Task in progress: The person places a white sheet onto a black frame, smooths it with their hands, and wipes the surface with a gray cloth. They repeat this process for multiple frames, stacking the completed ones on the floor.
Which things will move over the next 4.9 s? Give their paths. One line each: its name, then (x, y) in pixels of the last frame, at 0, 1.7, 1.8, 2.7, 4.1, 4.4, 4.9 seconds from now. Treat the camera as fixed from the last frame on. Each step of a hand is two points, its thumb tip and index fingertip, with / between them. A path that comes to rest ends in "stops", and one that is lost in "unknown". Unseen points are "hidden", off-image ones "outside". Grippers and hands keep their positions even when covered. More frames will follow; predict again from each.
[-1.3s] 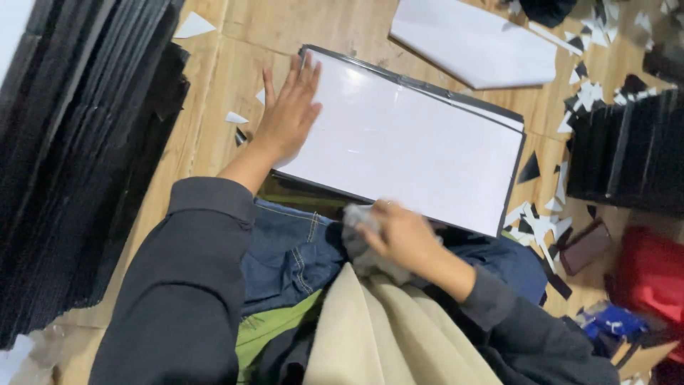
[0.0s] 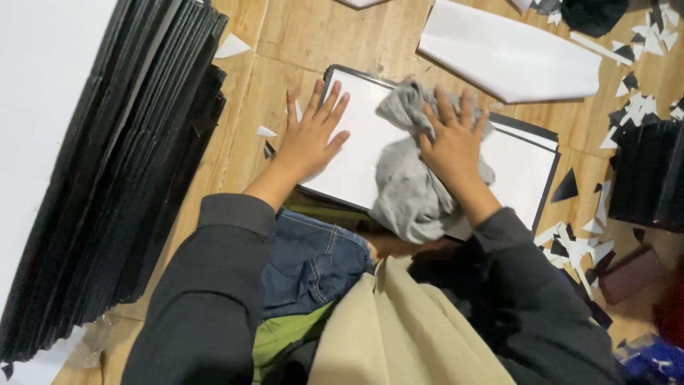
gray cloth: (425, 166) (614, 190) (614, 190) (504, 176) (462, 163) (469, 169) (525, 169)
black frame with white face: (427, 155) (427, 155) (427, 155) (420, 146) (425, 142) (425, 150) (422, 141)
left hand: (349, 132)/(348, 93) (435, 221)/(450, 166) (431, 229)/(458, 167) (326, 118)/(303, 91) (333, 115)/(315, 100) (334, 113)/(315, 106) (335, 111)/(320, 111)

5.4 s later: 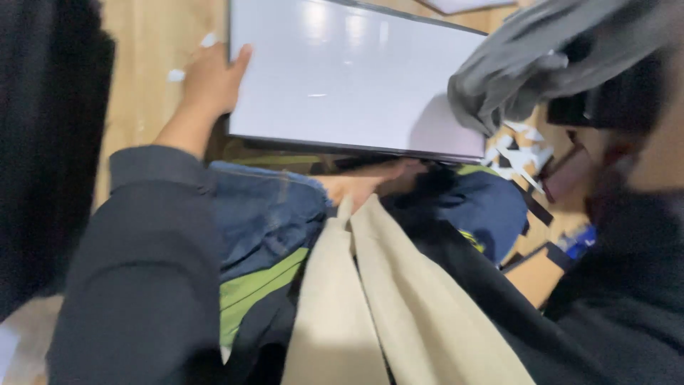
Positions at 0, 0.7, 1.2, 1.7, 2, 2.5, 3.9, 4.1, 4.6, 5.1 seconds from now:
gray cloth: (545, 59) (399, 68) (391, 62) (393, 72) (404, 87) (407, 88) (457, 75) (466, 72) (536, 95) (522, 99)
black frame with white face: (358, 80) (336, 72) (331, 67) (331, 76) (333, 78) (338, 82) (338, 73) (338, 72) (365, 77) (407, 81)
left hand: (249, 46)/(227, 57) (232, 42)/(235, 41) (235, 41)/(241, 48) (238, 46)/(240, 42) (235, 46)/(243, 53) (234, 46)/(241, 48) (230, 40)/(241, 61) (228, 38)/(234, 69) (231, 38)/(230, 50) (231, 40)/(225, 6)
right hand: (515, 38)/(504, 47) (285, 79)/(295, 80) (277, 81)/(293, 83) (293, 84)/(298, 82) (325, 121)/(337, 119) (304, 112)/(317, 109) (376, 80)/(388, 85) (375, 50)/(388, 57) (592, 51)/(588, 67) (540, 102)/(544, 92)

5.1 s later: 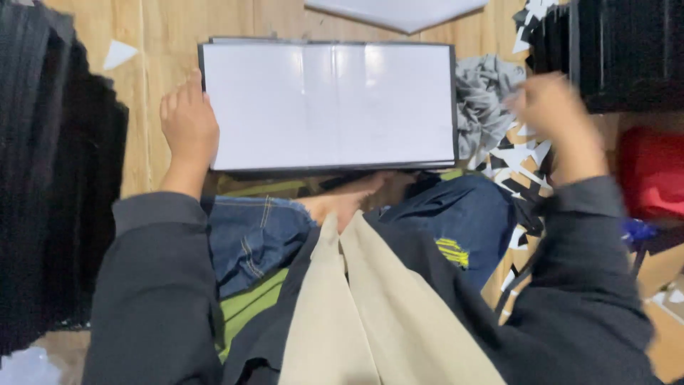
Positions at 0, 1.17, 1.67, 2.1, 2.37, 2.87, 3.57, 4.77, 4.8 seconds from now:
black frame with white face: (329, 106) (323, 109) (327, 107) (327, 104) (323, 52) stops
black frame with brown cardboard face: hidden outside outside outside outside (330, 124) (333, 114) stops
glossy white sheet: (398, 12) (398, 12) (398, 12) (398, 12) (398, 12) (398, 12) (398, 12) outside outside
left hand: (204, 97)/(194, 71) (201, 96)/(196, 77) (202, 96)/(206, 78) (198, 93)/(196, 90) (196, 90)/(195, 81) (214, 88)/(202, 81) (234, 94)/(202, 60) (229, 91)/(203, 59) (228, 90)/(203, 58)
right hand: (507, 101)/(513, 91) outside unknown

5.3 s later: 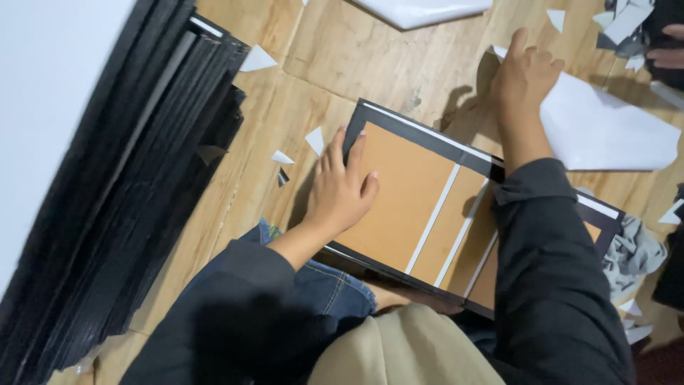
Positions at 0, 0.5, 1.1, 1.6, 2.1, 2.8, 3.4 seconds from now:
glossy white sheet: (598, 123) (649, 205) outside outside (563, 329) (476, 255) (481, 232)
left hand: (372, 174)/(363, 135) (425, 181)/(428, 172) (535, 265)/(533, 267) (407, 203)/(360, 151) (340, 173)/(306, 177) (364, 155)/(370, 152) (362, 135)/(370, 121)
right hand: (510, 73)/(524, 34) (647, 157)/(663, 181) outside outside outside (609, 266)/(618, 256) (601, 245)/(599, 228)

